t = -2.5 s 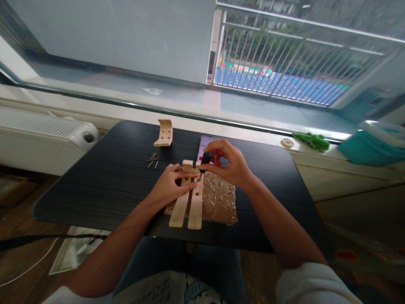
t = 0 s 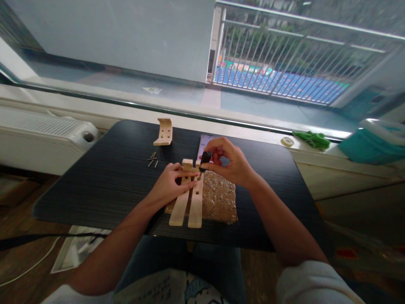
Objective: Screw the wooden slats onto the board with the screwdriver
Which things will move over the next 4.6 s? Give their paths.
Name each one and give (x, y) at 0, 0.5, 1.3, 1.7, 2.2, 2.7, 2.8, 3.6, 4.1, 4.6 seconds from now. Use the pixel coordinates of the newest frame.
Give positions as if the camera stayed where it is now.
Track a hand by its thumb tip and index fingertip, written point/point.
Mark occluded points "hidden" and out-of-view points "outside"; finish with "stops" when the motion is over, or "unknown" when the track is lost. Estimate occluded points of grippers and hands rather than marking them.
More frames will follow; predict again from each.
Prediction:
right hand: (201, 167)/(204, 152) (199, 167)/(205, 155) (206, 167)/(201, 155) (205, 167)/(196, 155) (201, 168)/(198, 155) (199, 170)/(202, 155) (198, 170)/(202, 154) (207, 164)/(199, 154) stops

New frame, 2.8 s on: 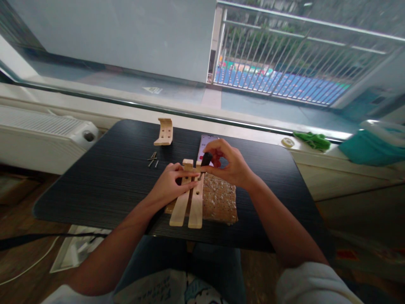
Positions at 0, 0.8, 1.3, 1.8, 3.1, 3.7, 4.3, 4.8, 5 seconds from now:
right hand: (199, 170)/(203, 154) (208, 165)/(200, 154) (207, 165)/(198, 154) (203, 166)/(198, 155) (199, 169)/(205, 155) (203, 167)/(204, 156) (208, 166)/(203, 157) (207, 164)/(196, 158) (206, 164)/(196, 156)

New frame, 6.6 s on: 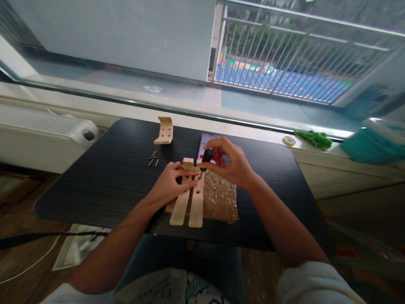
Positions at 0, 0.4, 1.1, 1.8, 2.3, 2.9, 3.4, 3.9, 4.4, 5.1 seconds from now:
right hand: (200, 165)/(203, 152) (204, 165)/(201, 153) (210, 162)/(200, 150) (207, 161)/(198, 152) (204, 164)/(202, 153) (202, 164)/(206, 153) (202, 164)/(209, 154) (200, 163)/(207, 151) (205, 164)/(203, 154) (208, 165)/(203, 153)

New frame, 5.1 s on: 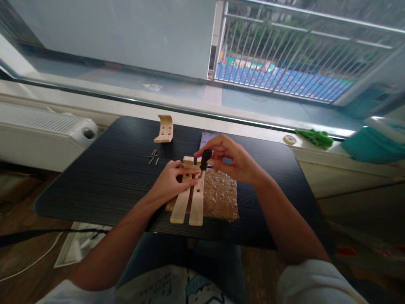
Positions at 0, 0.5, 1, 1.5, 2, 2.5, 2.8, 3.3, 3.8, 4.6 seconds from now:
right hand: (208, 163)/(203, 151) (206, 163)/(200, 152) (203, 165)/(203, 153) (201, 165)/(205, 153) (199, 164)/(206, 151) (202, 165)/(205, 152) (209, 162)/(203, 151) (210, 162)/(204, 151) (210, 161)/(199, 155) (206, 161)/(201, 151)

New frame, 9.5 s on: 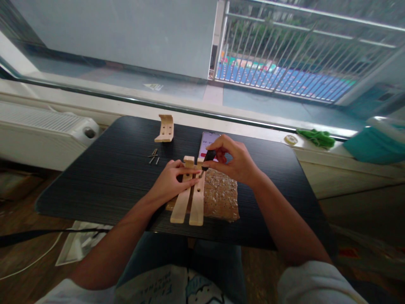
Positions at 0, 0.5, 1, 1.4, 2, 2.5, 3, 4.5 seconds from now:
right hand: (202, 164)/(207, 154) (201, 164)/(208, 152) (204, 163)/(205, 153) (209, 161)/(205, 152) (210, 162)/(198, 157) (210, 161)/(198, 155) (207, 162)/(201, 153) (202, 163)/(210, 154)

